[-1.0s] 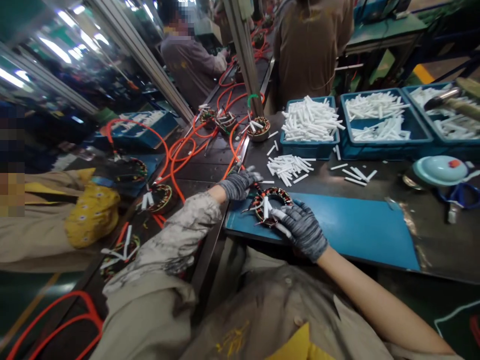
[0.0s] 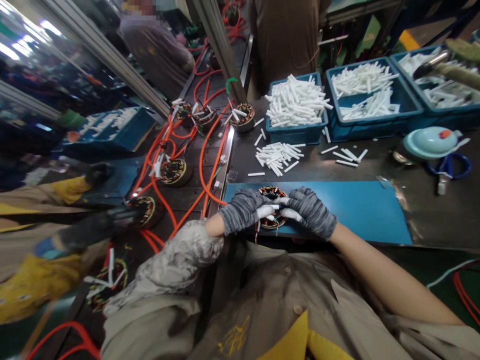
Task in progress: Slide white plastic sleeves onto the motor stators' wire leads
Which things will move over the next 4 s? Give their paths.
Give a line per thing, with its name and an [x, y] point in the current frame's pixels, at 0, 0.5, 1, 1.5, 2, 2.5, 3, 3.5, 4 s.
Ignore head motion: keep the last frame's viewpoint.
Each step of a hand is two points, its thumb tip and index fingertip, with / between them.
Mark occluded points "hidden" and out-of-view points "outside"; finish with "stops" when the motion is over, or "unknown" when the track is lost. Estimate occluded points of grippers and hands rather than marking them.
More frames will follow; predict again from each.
motor stator with orange cable: [271, 208] [270, 207] [273, 211] [275, 211] [274, 215] [276, 215] [281, 205] [276, 202] [270, 200]
white plastic sleeve: hidden hidden hidden hidden hidden hidden [346, 153] [313, 188] [315, 204]
right hand: [280, 212]/[274, 203] [276, 209]/[273, 209] [300, 205]/[295, 192] [286, 221]/[280, 211] [277, 214]/[272, 219] [277, 214]/[276, 216] [339, 164]/[343, 160] [317, 193]/[309, 185] [310, 206]/[307, 202]

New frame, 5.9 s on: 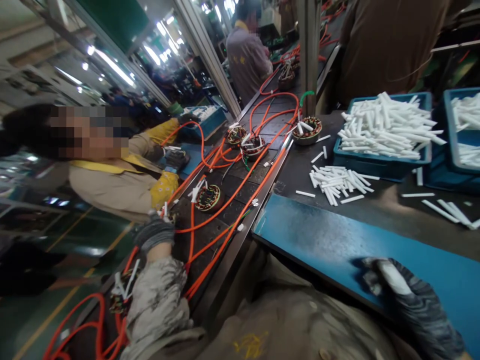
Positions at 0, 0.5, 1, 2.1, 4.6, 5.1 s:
motor stator with orange cable: [162, 219] [138, 254] stops
motor stator with orange cable: [253, 148] [252, 149] hidden [238, 163] [303, 221] [306, 227]
left hand: [180, 209]/[168, 212] [262, 152]/[254, 134] unknown

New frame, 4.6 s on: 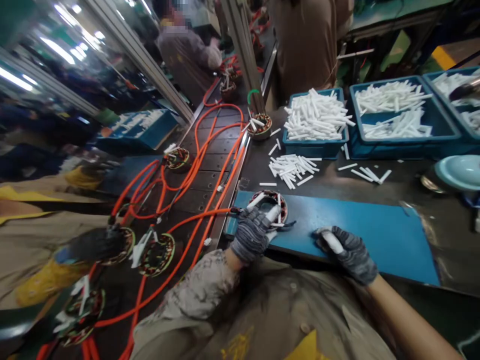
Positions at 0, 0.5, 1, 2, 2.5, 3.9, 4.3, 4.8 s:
motor stator with orange cable: [269, 210] [273, 215] [272, 221] [286, 225] [287, 226] [286, 227] [275, 210] [278, 218]
left hand: [274, 227]/[277, 208] [226, 210]/[217, 204] [191, 185]/[184, 176] [277, 225]/[277, 214] [280, 221]/[279, 215] [304, 224]/[302, 221] [266, 204]/[270, 190] [269, 232]/[275, 219]
right hand: [320, 232]/[313, 234] [280, 200]/[267, 191] [289, 191]/[281, 197] [281, 215]/[281, 215] [286, 214]/[288, 216] [303, 215]/[304, 210] [316, 198]/[311, 190] [310, 183]/[310, 179]

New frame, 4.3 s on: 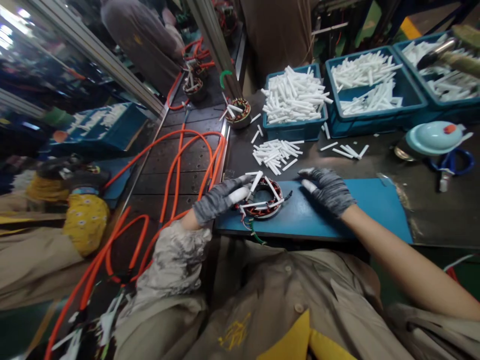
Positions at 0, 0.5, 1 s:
white plastic sleeve: hidden [291, 165] [305, 195]
left hand: [252, 194]/[255, 180] [259, 221]/[264, 208] [260, 225]/[265, 211]
right hand: [302, 181]/[297, 175] [295, 167]/[294, 164] [307, 196]/[300, 193]

